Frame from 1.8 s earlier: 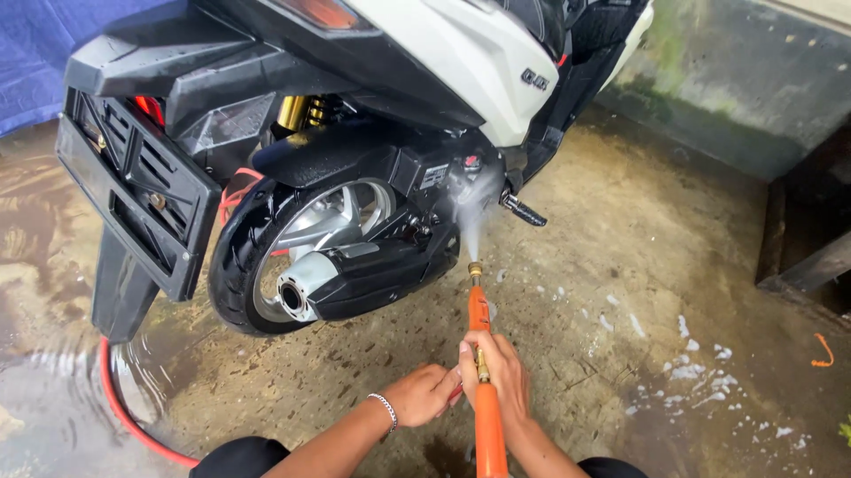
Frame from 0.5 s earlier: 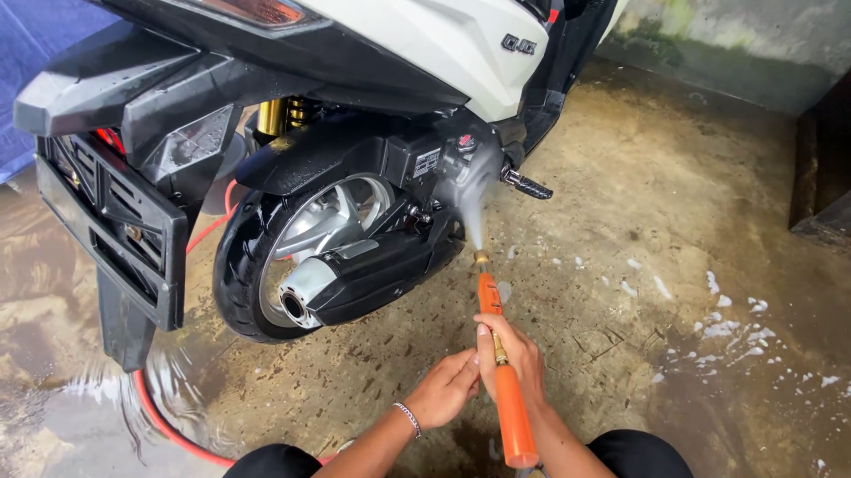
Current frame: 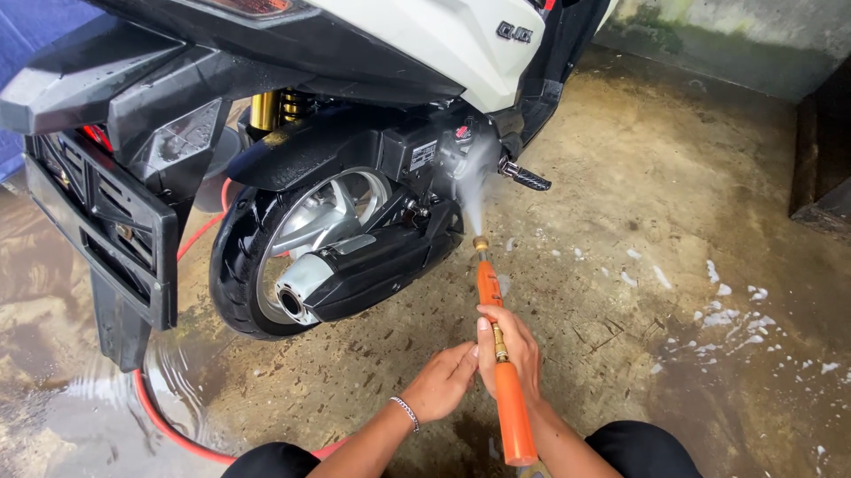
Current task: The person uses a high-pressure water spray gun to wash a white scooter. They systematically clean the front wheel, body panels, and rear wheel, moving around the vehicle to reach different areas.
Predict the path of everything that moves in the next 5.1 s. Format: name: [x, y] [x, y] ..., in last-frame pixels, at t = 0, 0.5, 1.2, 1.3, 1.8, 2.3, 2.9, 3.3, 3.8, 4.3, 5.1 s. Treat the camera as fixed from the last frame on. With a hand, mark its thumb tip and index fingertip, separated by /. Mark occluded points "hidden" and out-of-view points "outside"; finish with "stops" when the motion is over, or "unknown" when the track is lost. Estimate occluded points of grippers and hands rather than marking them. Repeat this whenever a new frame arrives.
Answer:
orange spray gun: [501, 352] [500, 351] [505, 313] [499, 307] [491, 306] [496, 308] [507, 311] stops
red hose: [173, 436] [181, 445] [214, 432] [210, 435] [204, 430] [209, 422] [210, 421] [214, 423] [212, 423] [216, 422] [220, 417]
left hand: [476, 349]/[477, 375] [475, 352]/[475, 376] [447, 330]/[441, 366] [438, 331]/[422, 362] [435, 326]/[414, 349] [438, 326]/[420, 354] [444, 335]/[435, 355] [443, 334]/[437, 353] [443, 338]/[433, 355] [444, 337]/[434, 354] [444, 331]/[431, 346]
right hand: [483, 326]/[482, 311] [474, 331]/[473, 310] [481, 304]/[485, 289] [470, 317]/[483, 287] [468, 322]/[477, 286] [499, 285]/[483, 264] [501, 276]/[507, 256] [503, 277]/[510, 256] [503, 281]/[510, 268] stops

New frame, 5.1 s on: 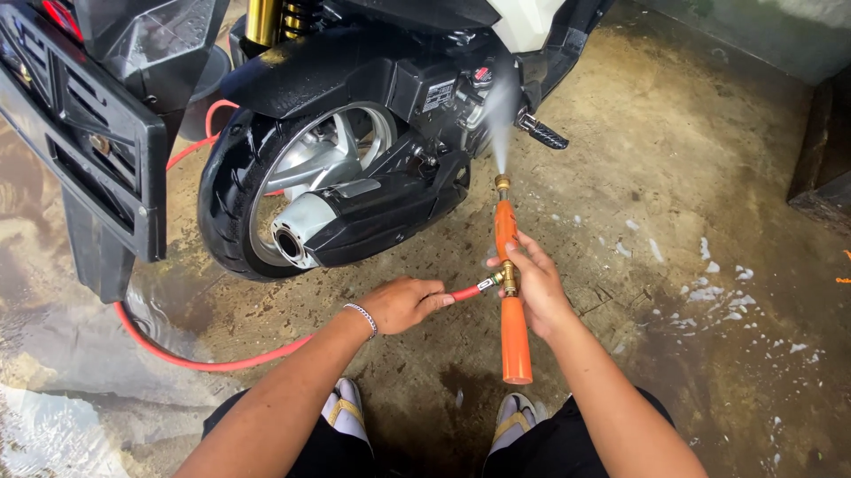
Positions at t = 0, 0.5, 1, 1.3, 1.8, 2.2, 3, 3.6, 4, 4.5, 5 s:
orange spray gun: [509, 279] [509, 274] [506, 268] [497, 268] [499, 261] [501, 265] [501, 271] [493, 267] [496, 277] [496, 275] [499, 295]
left hand: [447, 293]/[431, 308] [446, 291]/[430, 305] [443, 283]/[425, 295] [436, 281]/[422, 292] [437, 284]/[424, 294] [443, 288]/[429, 300] [441, 289]/[426, 302] [435, 290]/[423, 302] [434, 293]/[422, 305] [434, 296]/[424, 308] [437, 311]/[426, 323]
right hand: [511, 244]/[515, 232] [488, 263]/[518, 233] [478, 278]/[517, 239] [473, 282]/[506, 245] [486, 276]/[508, 230] [485, 292]/[513, 238] [483, 296]/[510, 252] [481, 279]/[496, 247] [478, 289]/[499, 259] [488, 289]/[489, 255] [495, 268]/[488, 270]

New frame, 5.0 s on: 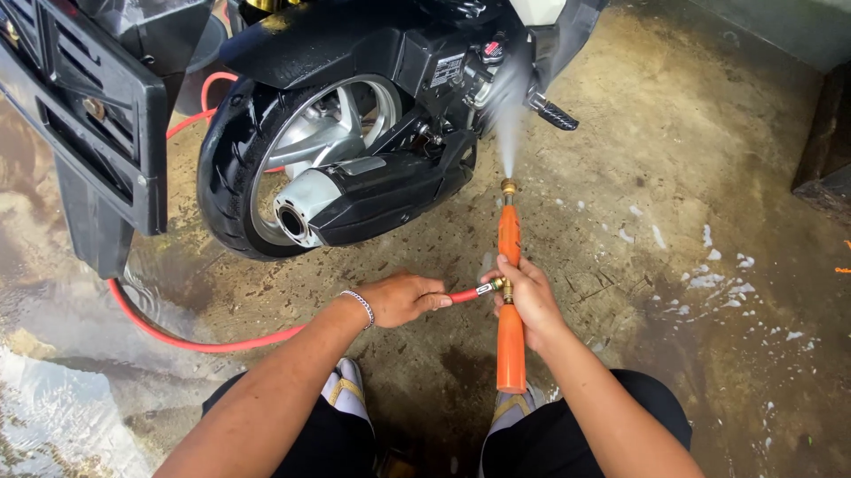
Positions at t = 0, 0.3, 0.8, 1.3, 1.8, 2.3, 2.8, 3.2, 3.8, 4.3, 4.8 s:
orange spray gun: [508, 285] [518, 283] [517, 276] [520, 273] [541, 279] [524, 279] [506, 282] [502, 285] stops
red hose: [210, 348] [207, 343] [196, 348] [182, 367] [191, 365] [179, 347] [207, 325] [209, 320] [207, 325] [201, 323] [194, 318]
left hand: [445, 301]/[433, 312] [449, 296]/[437, 312] [445, 283]/[422, 303] [447, 297]/[427, 321] [470, 309]/[446, 330] [476, 309]/[461, 332] [483, 307]/[469, 335] stops
right hand: [504, 258]/[497, 260] [512, 244]/[516, 234] [524, 231]/[524, 222] [515, 230]/[523, 207] [534, 233]/[539, 206] [513, 232]/[518, 207] [490, 237]/[496, 207] [485, 234]/[492, 206] [479, 236]/[484, 209] [483, 236]/[487, 218] [488, 235]/[489, 215]

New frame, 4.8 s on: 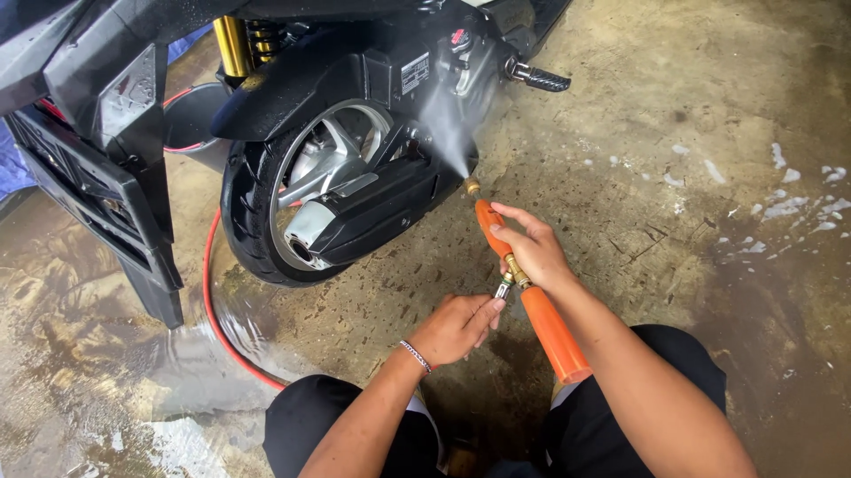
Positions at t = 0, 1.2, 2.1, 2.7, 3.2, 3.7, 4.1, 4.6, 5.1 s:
orange spray gun: [517, 272] [517, 275] [516, 271] [532, 252] [533, 266] [525, 243] [514, 213] [508, 209] [508, 222]
red hose: [234, 353] [231, 357] [222, 368] [214, 404] [218, 456] [221, 442] [225, 379] [229, 335] [230, 353]
left hand: [496, 303]/[491, 332] [496, 306]/[489, 340] [484, 304]/[479, 333] [470, 307]/[463, 328] [468, 312]/[457, 330] [463, 301]/[458, 324] [460, 260]/[456, 288] [461, 261]/[455, 288] [461, 271]/[457, 300]
right hand: [494, 227]/[495, 205] [492, 231]/[493, 211] [499, 225]/[497, 203] [530, 246]/[520, 180] [490, 303]/[525, 206] [502, 242]/[505, 195] [493, 209]/[496, 163] [490, 206]/[492, 163] [490, 216]/[488, 172]

